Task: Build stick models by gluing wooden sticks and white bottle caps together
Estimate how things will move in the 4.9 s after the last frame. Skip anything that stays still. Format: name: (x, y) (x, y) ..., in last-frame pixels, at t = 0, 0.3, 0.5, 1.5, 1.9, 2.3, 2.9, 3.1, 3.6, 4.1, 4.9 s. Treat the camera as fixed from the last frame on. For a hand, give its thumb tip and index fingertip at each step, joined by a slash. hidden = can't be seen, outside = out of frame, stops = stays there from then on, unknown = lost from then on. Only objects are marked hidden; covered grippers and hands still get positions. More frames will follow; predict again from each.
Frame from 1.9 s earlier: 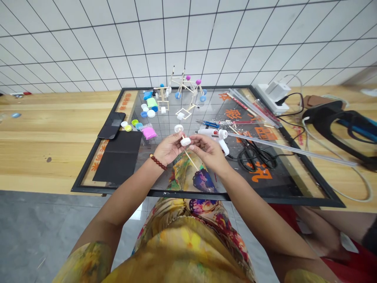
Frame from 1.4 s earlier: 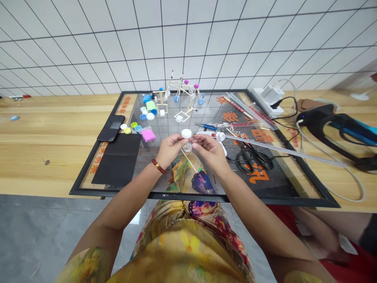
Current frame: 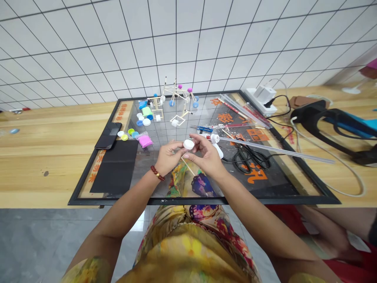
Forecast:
wooden stick with two white bottle caps: (187, 148) (183, 148) (179, 145) (188, 150) (187, 151) (187, 151) (184, 147) (183, 147) (186, 152) (186, 152) (175, 141)
left hand: (189, 150)/(188, 148) (185, 143)/(186, 146) (181, 139)/(182, 141) (191, 152)/(190, 150) (192, 151)/(189, 153) (192, 151)/(189, 152) (188, 146)/(188, 147) (187, 146)/(188, 147) (191, 151)/(190, 154) (190, 152)/(189, 156) (177, 137)/(177, 138)
right hand: (182, 157)/(188, 135) (184, 153)/(187, 138) (186, 152)/(187, 139) (189, 148)/(188, 143) (188, 148)/(188, 143) (189, 148)/(188, 144) (188, 149)/(189, 135) (190, 146)/(186, 137) (189, 147)/(186, 143) (189, 148)/(186, 146) (191, 147)/(186, 142)

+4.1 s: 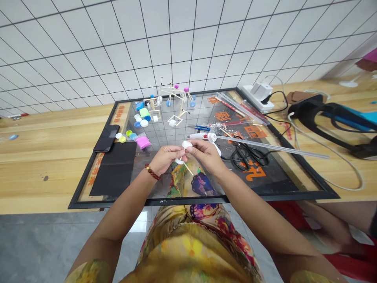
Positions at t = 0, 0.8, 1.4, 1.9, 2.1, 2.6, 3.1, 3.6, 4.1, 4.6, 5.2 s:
wooden stick with two white bottle caps: (184, 153) (172, 141) (170, 139) (173, 140) (175, 140) (177, 143) (182, 139) (186, 139) (189, 139) (190, 137) (188, 140)
left hand: (187, 152)/(187, 156) (174, 138)/(174, 139) (171, 136)/(171, 137) (176, 138)/(174, 139) (177, 139)/(176, 142) (179, 141)/(179, 140) (183, 146)/(178, 134) (187, 149)/(179, 137) (184, 145)/(182, 137) (180, 144)/(184, 137) (181, 144)/(178, 139)
right hand: (186, 148)/(184, 146) (188, 147)/(183, 142) (181, 153)/(180, 146) (187, 164)/(192, 150) (183, 137)/(184, 141) (180, 142)/(182, 143) (177, 145)/(181, 145) (178, 142)/(181, 143) (182, 141)/(183, 146) (183, 140)/(182, 142) (181, 141)/(180, 144)

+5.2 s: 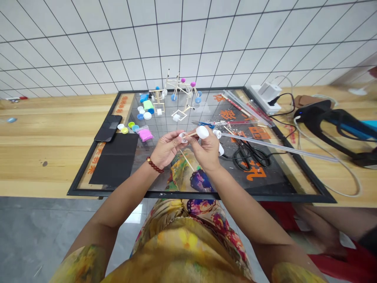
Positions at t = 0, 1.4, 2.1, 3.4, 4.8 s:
wooden stick with two white bottle caps: (193, 134) (183, 141) (169, 131) stops
white hot glue gun: (216, 136) (216, 136) (216, 136) (196, 146) (195, 147)
left hand: (186, 138)/(183, 133) (183, 134)/(182, 138) (168, 128)/(167, 130) (168, 129)/(168, 133) (168, 130)/(167, 134)
right hand: (186, 135)/(185, 138) (180, 139)/(185, 145) (217, 152)/(222, 149) (192, 145)/(201, 150) (193, 146)/(204, 151)

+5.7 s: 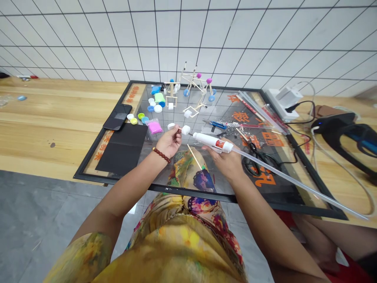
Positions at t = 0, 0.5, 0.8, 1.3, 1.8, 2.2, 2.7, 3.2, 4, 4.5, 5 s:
wooden stick with two white bottle caps: (179, 128) (183, 128) (185, 127) (186, 128) stops
white hot glue gun: (215, 144) (230, 145) (236, 142) (231, 143) stops
left hand: (178, 125)/(178, 128) (184, 124)/(184, 125) (186, 128)/(189, 127) (187, 130)/(193, 131) stops
right hand: (204, 145)/(214, 151) (211, 145)/(216, 149) (217, 142)/(222, 140) (213, 143)/(220, 148) (211, 145)/(217, 149) (212, 145)/(218, 148) (211, 146)/(220, 151) (211, 147)/(221, 152) (210, 147)/(221, 153) (212, 145)/(224, 152) (211, 146)/(220, 151)

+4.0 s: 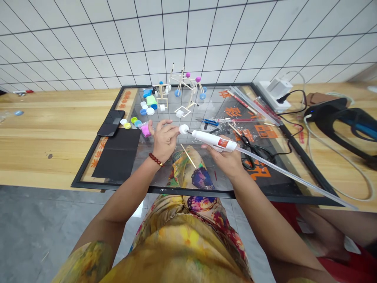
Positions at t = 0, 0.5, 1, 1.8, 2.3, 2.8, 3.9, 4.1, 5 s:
wooden stick with two white bottle caps: (177, 130) (178, 131) (178, 131) (175, 130) (172, 128) (178, 133) (178, 132) (178, 132) (186, 138)
white hot glue gun: (217, 142) (217, 142) (218, 142) (233, 130) (261, 121) (302, 117) (284, 136) stops
left hand: (178, 131)/(183, 133) (177, 131)/(183, 133) (179, 130)/(182, 132) (177, 128)/(174, 128) (174, 126)/(172, 125) (179, 132)/(179, 133) (184, 130)/(178, 127) (184, 131)/(178, 126) (191, 138)/(184, 135)
right hand: (201, 145)/(213, 150) (203, 144)/(216, 150) (202, 145)/(212, 148) (219, 137)/(216, 132) (244, 124)/(240, 122) (278, 117)/(281, 120) (271, 149)/(270, 150) (215, 134)/(215, 137) (190, 144)/(189, 142)

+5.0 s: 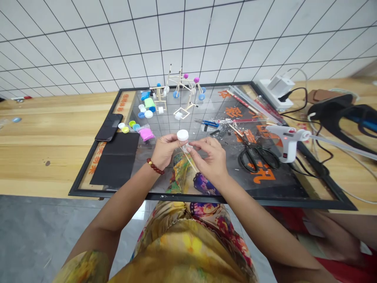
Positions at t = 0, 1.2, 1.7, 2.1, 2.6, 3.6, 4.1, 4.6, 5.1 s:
wooden stick with two white bottle caps: (185, 141) (187, 144) (186, 145) (186, 145) (187, 145) (200, 138) stops
left hand: (190, 142)/(183, 139) (196, 147)/(195, 135) (194, 147)/(191, 140) (194, 147)/(192, 142) (194, 148)/(192, 142) (197, 152)/(193, 132) (195, 148)/(193, 134) (191, 147)/(192, 136) (195, 149)/(190, 137)
right hand: (189, 148)/(188, 146) (191, 149)/(190, 148) (191, 149)/(189, 148) (191, 150)/(188, 149) (191, 149)/(189, 150) (197, 138)/(199, 139) (195, 139)/(198, 140) (197, 137)/(200, 138) (194, 140)/(195, 139)

